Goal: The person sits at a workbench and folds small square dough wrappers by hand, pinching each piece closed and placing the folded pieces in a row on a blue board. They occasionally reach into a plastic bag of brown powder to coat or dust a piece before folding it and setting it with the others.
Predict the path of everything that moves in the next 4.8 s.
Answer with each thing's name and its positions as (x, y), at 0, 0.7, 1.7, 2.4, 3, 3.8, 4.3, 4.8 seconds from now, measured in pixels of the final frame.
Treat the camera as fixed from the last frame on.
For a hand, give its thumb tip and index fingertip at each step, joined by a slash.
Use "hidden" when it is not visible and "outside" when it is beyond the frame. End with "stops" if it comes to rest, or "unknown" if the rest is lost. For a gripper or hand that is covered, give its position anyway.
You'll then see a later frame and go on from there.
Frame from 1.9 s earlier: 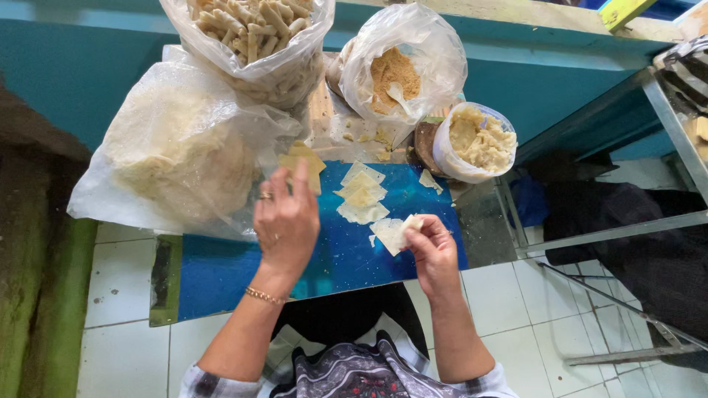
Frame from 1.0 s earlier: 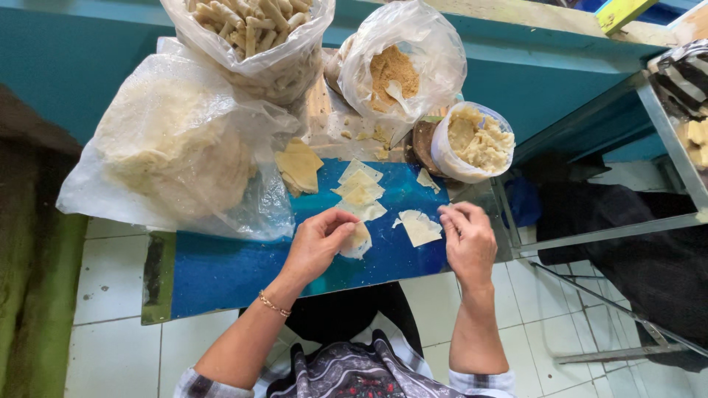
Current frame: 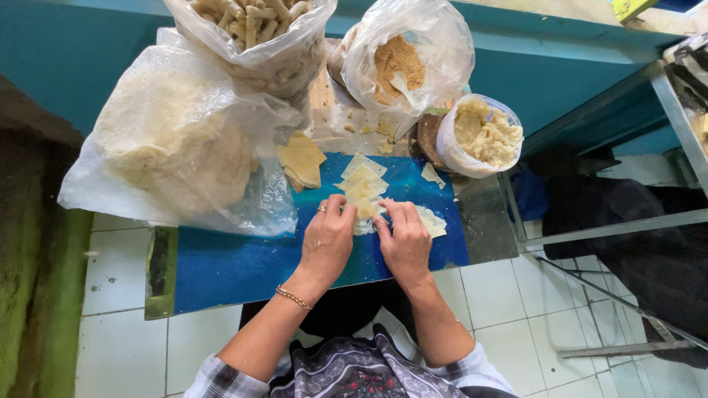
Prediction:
thin pale dough wrapper: (428, 222) (411, 235) (375, 246) (375, 248) (369, 250) (390, 244) (415, 241) (423, 232)
ragged pale dough wrapper: hidden hidden hidden hidden hidden (338, 252) (327, 249) (323, 243)
left hand: (346, 221)/(350, 211) (390, 253)/(389, 245) (373, 256)/(369, 251) (364, 251)/(364, 248) (366, 253)/(364, 255) (319, 248)/(320, 247) (304, 247)/(308, 246) (308, 245)/(310, 246)
right hand: (377, 218)/(380, 208) (421, 233)/(423, 229) (387, 246)/(382, 242) (392, 247)/(381, 242) (381, 256)/(377, 252) (422, 236)/(414, 232) (444, 230)/(441, 225) (441, 231)/(435, 224)

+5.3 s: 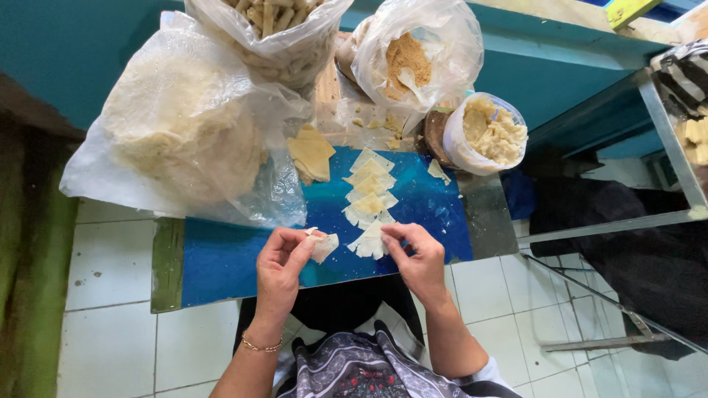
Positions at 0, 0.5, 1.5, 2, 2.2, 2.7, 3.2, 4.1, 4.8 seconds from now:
thin pale dough wrapper: (371, 240) (356, 226) (363, 228) (364, 228) (411, 229) (368, 223) (371, 229) (367, 220) (366, 228)
ragged pale dough wrapper: (322, 245) (326, 245) (323, 248) (323, 247) (324, 247) (327, 247) (326, 249) (324, 249) (359, 266)
left hand: (308, 242)/(309, 243) (314, 243)/(313, 243) (309, 242)/(310, 242) (308, 242)/(309, 242) (310, 241)/(311, 240) (315, 243)/(314, 243) (313, 245)/(314, 244) (310, 245)/(309, 245) (345, 257)/(345, 257)
right hand: (387, 236)/(386, 226) (378, 234)/(376, 224) (379, 237)/(378, 228) (386, 231)/(386, 220) (428, 216)/(427, 209) (364, 226)/(362, 214) (401, 225)/(402, 216) (380, 214)/(384, 213) (374, 263)/(365, 254)

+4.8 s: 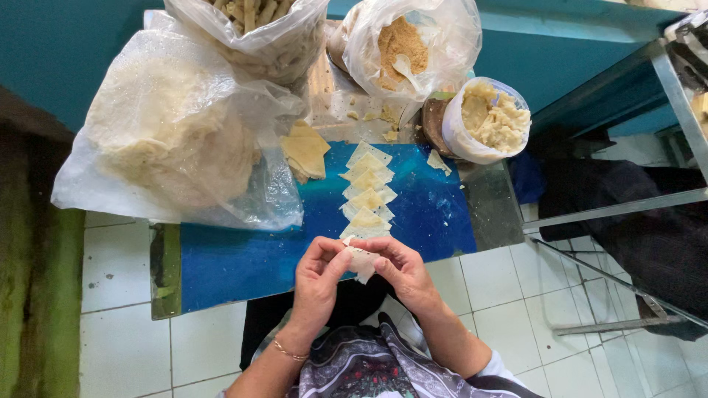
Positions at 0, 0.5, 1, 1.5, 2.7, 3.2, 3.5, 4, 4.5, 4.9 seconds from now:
ragged pale dough wrapper: (361, 262) (365, 247) (368, 239) (368, 239) (368, 239) (368, 239) (368, 239) (365, 237) (363, 248) (372, 250)
left hand: (347, 253)/(346, 253) (346, 256)/(338, 261) (352, 257)/(352, 243) (353, 259)/(352, 245) (352, 260)/(353, 247) (348, 255)/(347, 242) (347, 256)/(349, 242) (347, 246)/(342, 240) (354, 252)/(351, 247) (355, 261)/(347, 232)
right hand: (377, 258)/(367, 249) (373, 238)/(371, 232) (462, 181)/(476, 148) (487, 163)/(493, 149) (496, 161)/(512, 151) (493, 161)/(497, 148) (389, 225)/(376, 214) (379, 236)/(377, 218) (367, 248)/(376, 221) (381, 248)/(388, 219)

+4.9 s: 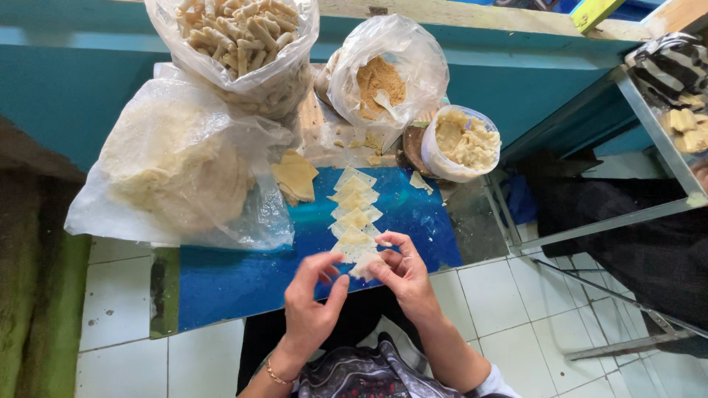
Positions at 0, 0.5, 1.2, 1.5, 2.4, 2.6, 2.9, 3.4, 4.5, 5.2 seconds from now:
ragged pale dough wrapper: (361, 266) (353, 252) (362, 247) (358, 252) stops
torn dough wrapper piece: (366, 268) (384, 265) (418, 222) stops
left hand: (347, 281)/(338, 252) (368, 273)/(367, 266) (342, 261)/(346, 249) (345, 267)/(352, 251) (344, 250)/(349, 234) (343, 224)/(346, 211) (339, 215)/(339, 213) (341, 214)/(342, 213) (346, 215)/(342, 205) (344, 214)/(347, 207)
right hand: (373, 268)/(379, 240) (386, 265)/(396, 238) (424, 219)/(436, 199) (384, 234)/(358, 221) (390, 206)/(348, 206) (392, 197)/(345, 198) (382, 188)/(342, 191) (374, 173)/(342, 169) (369, 266)/(369, 260) (372, 259)/(369, 253)

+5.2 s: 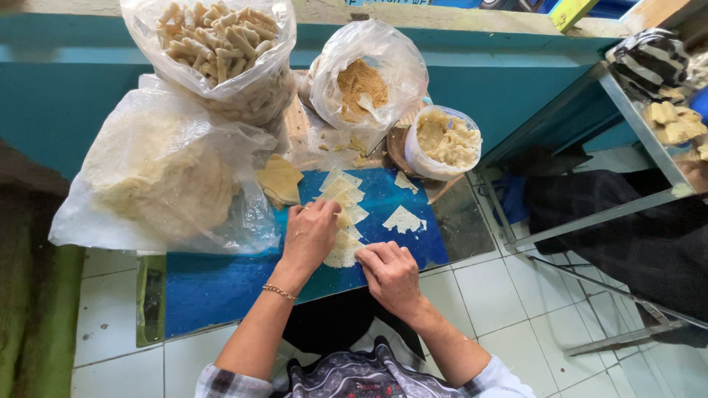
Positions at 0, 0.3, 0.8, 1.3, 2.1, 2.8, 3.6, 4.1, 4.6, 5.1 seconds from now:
torn dough wrapper piece: (404, 220) (404, 220) (404, 220) (404, 220) (404, 220) (404, 220) (388, 234) (346, 256) stops
left hand: (333, 218)/(336, 210) (332, 228)/(335, 220) (327, 231)/(327, 228) (323, 194)/(328, 190) (329, 189)/(332, 184) (330, 270)/(336, 263) (333, 281)/(339, 266) (326, 276)/(333, 260) (336, 282)/(339, 270) (341, 275)/(346, 267)
right hand: (363, 261)/(358, 255) (387, 232)/(386, 218) (446, 178)/(446, 166) (353, 186)/(335, 168) (372, 197)/(361, 182) (379, 260)/(354, 243) (406, 235)/(403, 232) (358, 269)/(356, 264) (367, 279)/(366, 267) (375, 259)/(374, 249)

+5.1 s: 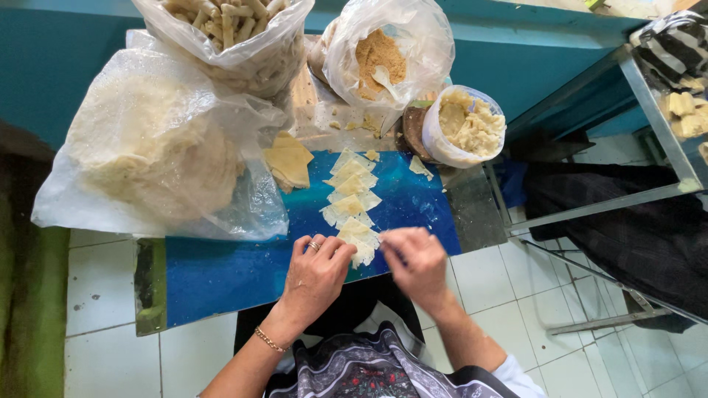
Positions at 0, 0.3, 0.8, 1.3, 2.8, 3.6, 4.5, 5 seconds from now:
small white plastic spoon: (384, 80) (384, 80) (378, 67) (375, 72) (377, 228) (377, 78) stops
left hand: (346, 259)/(351, 252) (351, 264)/(344, 264) (348, 259)/(343, 259) (351, 256)/(344, 252) (332, 256)/(333, 244) (342, 254)/(331, 247) (351, 264)/(350, 253) (342, 265)/(346, 260)
right hand: (382, 244)/(382, 235) (424, 113)/(420, 107) (394, 68)/(393, 63) (388, 63)/(387, 67) (401, 224)/(397, 220) (384, 238)/(390, 231) (361, 260)/(364, 244) (363, 262)/(361, 257)

